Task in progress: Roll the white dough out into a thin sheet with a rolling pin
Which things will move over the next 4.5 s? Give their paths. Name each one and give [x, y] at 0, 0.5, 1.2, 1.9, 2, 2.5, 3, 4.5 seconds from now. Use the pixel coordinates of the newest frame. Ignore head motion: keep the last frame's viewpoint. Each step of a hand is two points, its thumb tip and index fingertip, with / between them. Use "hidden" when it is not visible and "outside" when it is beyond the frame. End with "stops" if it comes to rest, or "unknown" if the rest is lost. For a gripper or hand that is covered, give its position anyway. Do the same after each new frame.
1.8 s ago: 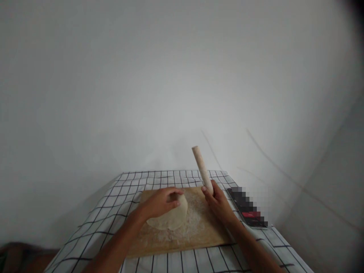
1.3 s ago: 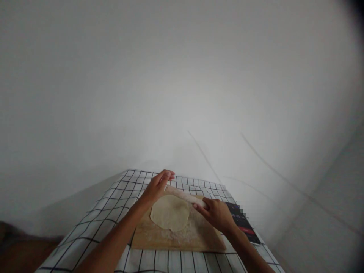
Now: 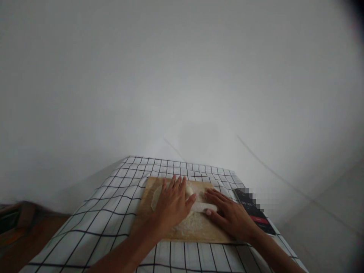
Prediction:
wooden rolling pin: [193, 206] [195, 205] [196, 208] [198, 197] [196, 197] [203, 209] [200, 202] [197, 197]
white dough: [172, 202] [174, 199] [174, 199] [174, 197] [173, 196] [177, 200] [175, 197] [173, 193]
left hand: [195, 196]/[186, 180] [192, 193]/[187, 179] [195, 198]/[186, 178] [180, 191]/[189, 185] [185, 190]/[188, 181] [197, 204]/[190, 182] unknown
right hand: [206, 211]/[204, 193] [211, 203]/[208, 196] [215, 203]/[207, 195] [213, 183]/[210, 185] [212, 183]/[207, 183] [221, 209]/[212, 200] [214, 193]/[211, 191] [213, 185]/[210, 184]

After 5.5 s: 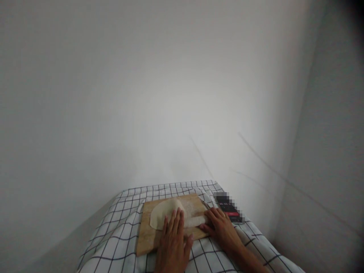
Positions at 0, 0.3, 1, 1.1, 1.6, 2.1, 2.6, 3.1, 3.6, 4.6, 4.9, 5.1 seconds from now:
wooden rolling pin: [191, 222] [190, 225] [184, 191] [189, 179] [185, 180] [186, 180] [186, 181] [185, 181] [185, 181] [180, 186] [165, 211] [167, 223]
white dough: [167, 215] [165, 214] [164, 215] [164, 215] [163, 215] [160, 205] [163, 215] stops
left hand: [189, 234]/[184, 211] [189, 242]/[182, 217] [160, 194]/[160, 185] [162, 191]/[166, 189] [174, 215]/[173, 201] [162, 199]/[165, 195] [170, 207]/[172, 197] [161, 204]/[154, 209] [164, 192]/[166, 190] [142, 239]/[149, 233] [136, 227]/[140, 227] [146, 232]/[149, 223]
right hand: [200, 223]/[202, 216] [198, 228]/[202, 221] [192, 196]/[200, 202] [193, 183]/[197, 195] [190, 185]/[191, 198] [190, 184]/[191, 198] [190, 185]/[191, 198] [190, 185]/[190, 198] [189, 185]/[191, 198] [185, 190]/[188, 201] [175, 221]/[174, 217] [179, 242]/[177, 236]

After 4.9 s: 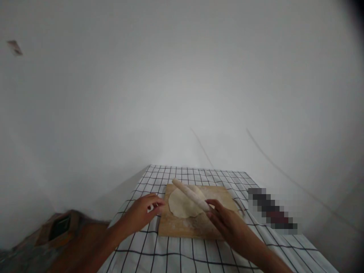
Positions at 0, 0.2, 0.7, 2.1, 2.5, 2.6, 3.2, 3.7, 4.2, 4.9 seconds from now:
wooden rolling pin: [193, 197] [196, 211] [199, 212] [188, 224] [187, 228] [188, 229] [186, 233] [199, 225] [193, 231] [191, 204]
left hand: [162, 207]/[166, 207] [172, 214]/[174, 205] [176, 217]/[176, 208] [198, 184]/[200, 178] [198, 196]/[198, 185] [198, 198]/[197, 186] [192, 197]/[190, 183] [204, 194]/[200, 180] [192, 207]/[191, 187] [180, 193]/[176, 182]
right hand: [207, 211]/[204, 205] [212, 235]/[207, 226] [216, 236]/[210, 227] [208, 253]/[195, 229] unknown

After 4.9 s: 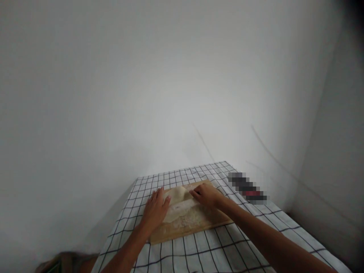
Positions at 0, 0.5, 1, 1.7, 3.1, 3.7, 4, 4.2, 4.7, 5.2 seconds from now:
wooden rolling pin: [180, 206] [180, 207] [184, 213] [181, 206] [182, 200] [185, 204] [186, 203] [184, 199] [183, 200] [185, 204]
left hand: [168, 199]/[163, 190] [169, 199]/[166, 188] [173, 211]/[170, 196] [169, 198]/[167, 188] [171, 202]/[173, 192] [179, 208]/[175, 192] [179, 207]/[175, 194] [177, 204]/[175, 194] [180, 204]/[176, 194] [182, 209]/[179, 193]
right hand: [191, 192]/[197, 200] [192, 192]/[189, 187] [198, 206]/[195, 197] [192, 190]/[188, 185] [187, 185]/[182, 181] [194, 193]/[191, 189] [192, 191]/[189, 189] [188, 185]/[188, 186] [186, 182]/[187, 185] [193, 193]/[192, 194]

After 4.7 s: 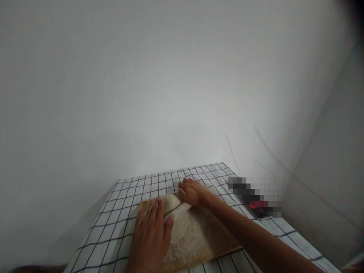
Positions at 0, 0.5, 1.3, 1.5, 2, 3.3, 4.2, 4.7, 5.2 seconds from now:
wooden rolling pin: [175, 214] [178, 223] [171, 206] [173, 207] [177, 212] [177, 211] [175, 206] [179, 211] [183, 219]
left hand: [171, 221]/[166, 205] [174, 230]/[170, 207] [157, 209]/[163, 200] [164, 208]/[164, 199] [173, 216]/[167, 199] [178, 216]/[168, 200] [172, 215]/[170, 203] [174, 215]/[171, 201] [179, 233]/[172, 209]
right hand: [179, 189]/[180, 192] [188, 207]/[187, 207] [176, 188]/[177, 189] [178, 187]/[180, 192] [186, 196]/[183, 194] [182, 189]/[177, 189] [175, 187]/[173, 185] [186, 194]/[180, 187] [194, 210]/[189, 199]

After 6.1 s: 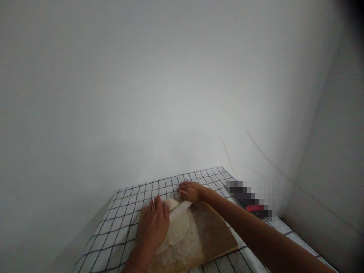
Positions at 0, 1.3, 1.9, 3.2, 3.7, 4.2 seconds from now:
wooden rolling pin: [176, 212] [175, 212] [183, 222] [180, 215] [192, 230] [190, 181]
left hand: [160, 213]/[165, 205] [167, 212]/[166, 203] [175, 230]/[174, 207] [180, 223]/[173, 203] [197, 270]/[193, 234] [170, 202]/[172, 194]
right hand: [179, 193]/[178, 195] [180, 191]/[183, 196] [199, 210]/[194, 201] [186, 194]/[187, 198] [199, 235]/[194, 224] [195, 188]/[198, 194]

